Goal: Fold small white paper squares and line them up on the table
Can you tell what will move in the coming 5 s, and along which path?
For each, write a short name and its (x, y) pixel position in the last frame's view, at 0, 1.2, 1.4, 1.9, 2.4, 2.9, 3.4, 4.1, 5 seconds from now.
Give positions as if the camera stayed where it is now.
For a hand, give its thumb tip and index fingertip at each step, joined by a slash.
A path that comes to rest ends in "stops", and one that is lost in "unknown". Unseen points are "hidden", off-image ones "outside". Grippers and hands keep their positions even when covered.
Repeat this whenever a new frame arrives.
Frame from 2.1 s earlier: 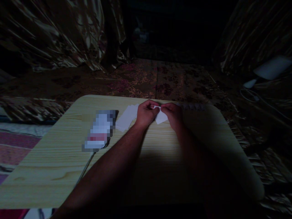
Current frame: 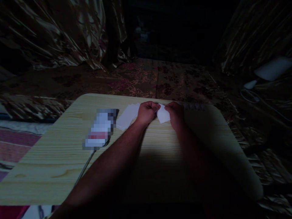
left hand: (161, 105)/(157, 110) (162, 103)/(157, 109) (161, 105)/(160, 107) (157, 102)/(155, 105) (159, 104)/(158, 107) (161, 106)/(159, 109) (159, 105)/(158, 107) (158, 103)/(157, 106) (160, 106)/(159, 106)

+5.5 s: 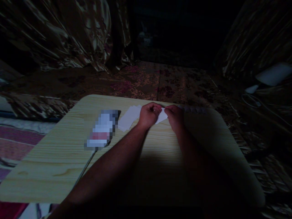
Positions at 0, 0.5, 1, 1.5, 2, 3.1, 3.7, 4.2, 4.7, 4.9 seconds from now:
small white folded paper: (162, 116) (163, 114) (163, 115) (162, 114) (159, 110) (162, 109) (161, 114) (161, 109) stops
left hand: (162, 109)/(161, 109) (162, 110)/(162, 108) (162, 111)/(163, 108) (161, 109)/(161, 106) (157, 106)/(156, 103) (159, 107)/(157, 103) (156, 107)/(155, 105) stops
right hand: (165, 109)/(164, 110) (167, 108)/(166, 109) (167, 108)/(166, 109) (166, 109)/(165, 110) (166, 109)/(165, 110) (164, 109)/(163, 107) (164, 110)/(159, 107) (160, 111)/(159, 108) (162, 109)/(158, 107) (163, 110)/(159, 105)

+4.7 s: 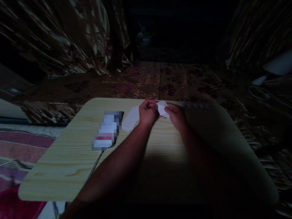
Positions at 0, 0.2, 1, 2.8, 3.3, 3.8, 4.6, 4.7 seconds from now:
left hand: (158, 105)/(156, 104) (157, 105)/(156, 103) (156, 104)/(155, 104) (165, 108)/(163, 106) stops

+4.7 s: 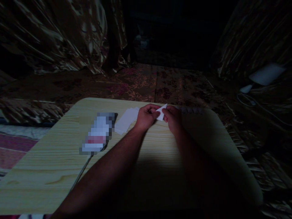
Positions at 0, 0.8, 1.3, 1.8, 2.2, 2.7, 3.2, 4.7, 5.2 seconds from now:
right hand: (162, 109)/(163, 112) (162, 109)/(163, 112) (162, 109)/(163, 112) (163, 109)/(164, 113) (165, 108)/(167, 112) (170, 105)/(170, 109) (163, 108)/(164, 112) (162, 109)/(162, 110) (162, 109)/(163, 113)

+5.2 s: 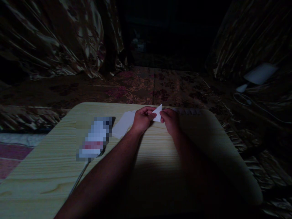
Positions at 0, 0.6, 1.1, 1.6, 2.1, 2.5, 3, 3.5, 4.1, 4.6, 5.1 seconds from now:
small white folded paper: (157, 113) (158, 116) (160, 118) (157, 114) (156, 113) (153, 111) (152, 110) (150, 111) (147, 118) (152, 117) (151, 117)
left hand: (158, 114)/(156, 110) (160, 117)/(159, 112) (160, 118)/(160, 114) (158, 115)/(157, 110) (155, 113)/(155, 110) (153, 111)/(152, 108) (152, 110)/(149, 108) (155, 115)/(154, 112) (145, 108)/(143, 107) (155, 111)/(152, 113) (153, 110)/(149, 113)
right hand: (160, 111)/(161, 115) (160, 111)/(162, 114) (167, 107)/(167, 113) (158, 112)/(159, 116) (157, 113)/(158, 117) (157, 116)/(155, 113) (156, 115)/(156, 116) (154, 117)/(156, 119) (153, 121)/(154, 123) (155, 117)/(156, 118) (157, 118)/(157, 119)

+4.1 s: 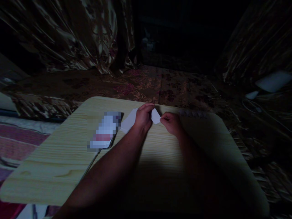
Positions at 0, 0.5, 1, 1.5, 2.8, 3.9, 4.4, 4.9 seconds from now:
small white folded paper: (156, 116) (161, 116) (159, 116) (159, 115) (164, 117) (162, 115) stops
left hand: (155, 106)/(153, 105) (164, 110)/(161, 112) (162, 109)/(158, 112) (162, 108)/(158, 111) (164, 114)/(163, 112) (164, 112)/(162, 109) (164, 111)/(161, 107) (166, 112)/(163, 111)
right hand: (161, 119)/(162, 122) (163, 116)/(164, 117) (164, 117)/(164, 118) (162, 116)/(162, 117) (168, 114)/(167, 113) (164, 114)/(166, 114) stops

